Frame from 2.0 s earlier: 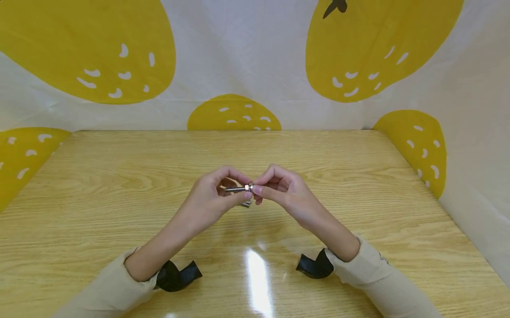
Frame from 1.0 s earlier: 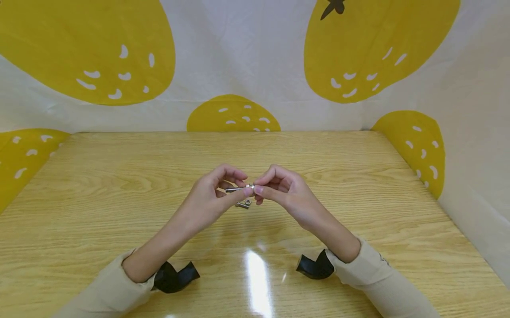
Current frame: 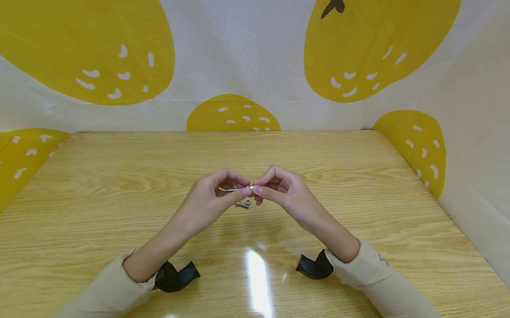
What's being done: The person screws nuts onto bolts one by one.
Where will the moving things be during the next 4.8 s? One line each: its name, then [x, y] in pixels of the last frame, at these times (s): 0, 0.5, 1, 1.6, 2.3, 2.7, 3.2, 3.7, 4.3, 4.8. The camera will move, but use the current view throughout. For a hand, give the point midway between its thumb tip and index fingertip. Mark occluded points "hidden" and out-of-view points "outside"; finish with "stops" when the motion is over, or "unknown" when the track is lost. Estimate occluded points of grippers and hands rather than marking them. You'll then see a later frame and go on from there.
long silver bolt: [236, 189] [239, 190] [240, 191] [250, 186] [283, 188] [290, 191] stops
silver hex nut: [249, 186] [248, 189] [249, 189] [258, 186] [289, 189] [296, 191] [296, 193] stops
left hand: [249, 190] [249, 188] [250, 192] [245, 185] [233, 190] [233, 194] [232, 196] [231, 197] stops
right hand: [254, 190] [253, 191] [253, 192] [263, 188] [293, 190] [299, 191] [298, 193] [297, 193] [287, 181] [268, 174]

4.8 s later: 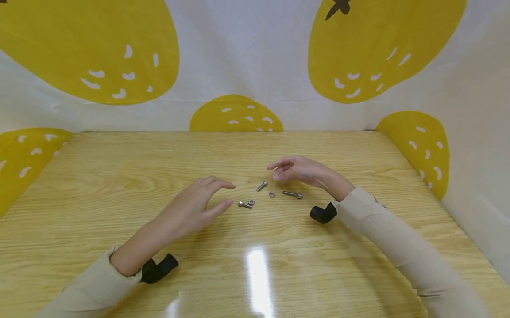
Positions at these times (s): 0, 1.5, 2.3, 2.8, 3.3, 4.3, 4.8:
short silver bolt: [262, 185] [263, 186] [270, 180] [280, 191] [285, 195] [285, 193] [285, 190]
silver hex nut: [251, 202] [251, 202] [251, 202] hidden hidden [254, 202] [260, 183]
left hand: [232, 196] [232, 197] [244, 190] [253, 198] [251, 205] [252, 206] [258, 188]
right hand: [271, 175] [265, 187] [272, 179] [284, 190] [289, 195] stops

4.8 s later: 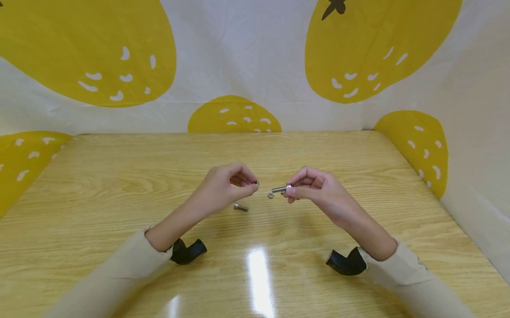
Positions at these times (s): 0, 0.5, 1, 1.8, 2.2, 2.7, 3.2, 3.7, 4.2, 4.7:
short silver bolt: [281, 189] [258, 199] [254, 200] [255, 197] [254, 194] stops
silver hex nut: [257, 183] [245, 197] [242, 199] [243, 195] stops
left hand: [256, 189] [245, 199] [239, 202] [241, 199] [242, 195] [245, 199] [243, 191] stops
right hand: [287, 191] [266, 201] [262, 204] [263, 202] [263, 199] [262, 198] stops

